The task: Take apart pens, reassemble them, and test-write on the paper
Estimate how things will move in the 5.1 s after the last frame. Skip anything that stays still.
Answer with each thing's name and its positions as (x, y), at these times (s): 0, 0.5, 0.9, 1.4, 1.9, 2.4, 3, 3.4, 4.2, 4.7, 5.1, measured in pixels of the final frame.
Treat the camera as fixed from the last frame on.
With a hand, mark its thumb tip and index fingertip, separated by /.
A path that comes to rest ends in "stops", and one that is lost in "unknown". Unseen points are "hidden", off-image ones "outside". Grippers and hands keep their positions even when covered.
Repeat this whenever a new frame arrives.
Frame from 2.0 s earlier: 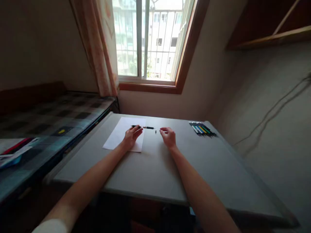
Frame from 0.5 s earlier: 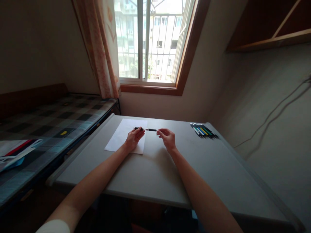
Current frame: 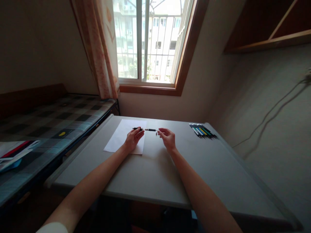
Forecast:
right hand: (158, 131)/(158, 129) (158, 131)/(157, 131) (157, 131)/(156, 131) (160, 135)/(160, 130) (152, 141)/(155, 132) (156, 137)/(157, 132) (158, 132)/(157, 132) (156, 132)/(157, 131) stops

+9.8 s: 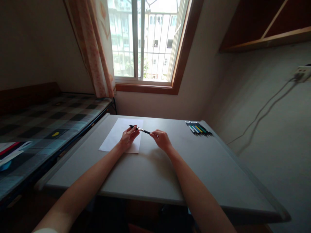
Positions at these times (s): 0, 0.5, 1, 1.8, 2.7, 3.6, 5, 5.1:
black retractable pen: (141, 129) (141, 129) (142, 131) (158, 127) (166, 131) stops
left hand: (135, 128)/(136, 126) (136, 127)/(136, 126) (129, 124)/(137, 126) (143, 132)/(146, 131) (145, 134)/(146, 134) (145, 134)/(147, 135) (139, 132)/(140, 131) (136, 133)/(137, 131)
right hand: (150, 134)/(150, 137) (150, 134)/(151, 135) (150, 136)/(151, 137) (151, 131)/(154, 128) (181, 123)/(174, 130) (182, 122)/(174, 131) (179, 122)/(173, 128) (172, 122)/(170, 125)

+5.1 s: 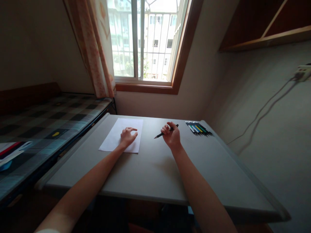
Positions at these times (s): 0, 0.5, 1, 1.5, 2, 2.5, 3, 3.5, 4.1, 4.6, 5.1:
black retractable pen: (167, 132) (170, 132) (171, 128) (175, 125) (164, 120) (158, 126) (160, 128) stops
white sheet of paper: (122, 134) (122, 134) (141, 139) (157, 152) (166, 155) stops
left hand: (136, 132)/(137, 131) (134, 134)/(130, 130) (138, 137)/(138, 134) (145, 143)/(145, 140) (151, 151)/(154, 143) stops
right hand: (171, 122)/(170, 125) (175, 122)/(168, 125) (167, 125)/(167, 125) (171, 122)/(170, 123) (161, 116)/(158, 120) (150, 125)/(151, 127) (153, 128)/(154, 129) stops

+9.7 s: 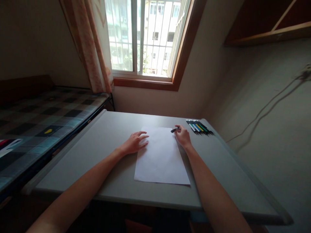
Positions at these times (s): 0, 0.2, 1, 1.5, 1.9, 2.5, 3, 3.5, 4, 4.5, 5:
black retractable pen: (176, 129) (173, 127) (172, 127) (171, 127) (167, 131) (153, 135) (167, 128) (177, 131) (177, 131) (177, 130) (179, 129)
white sheet of paper: (160, 153) (160, 152) (154, 148) stops
left hand: (147, 143)/(150, 137) (147, 148)/(151, 141) (149, 148)/(152, 142) (149, 148)/(152, 142) (149, 147)/(152, 140) (142, 127)/(141, 130) (140, 125)/(142, 128) (144, 130)/(145, 133) (144, 130)/(145, 133) (144, 131)/(145, 133) (149, 141)/(149, 143)
right hand: (175, 130)/(174, 126) (177, 127)/(175, 123) (172, 128)/(168, 127) (176, 128)/(171, 122) (178, 128)/(176, 126) (161, 133)/(158, 136) (166, 128)/(167, 125) (191, 121)/(182, 131) (190, 122)/(182, 132) (190, 121)/(182, 130) (181, 122)/(180, 125)

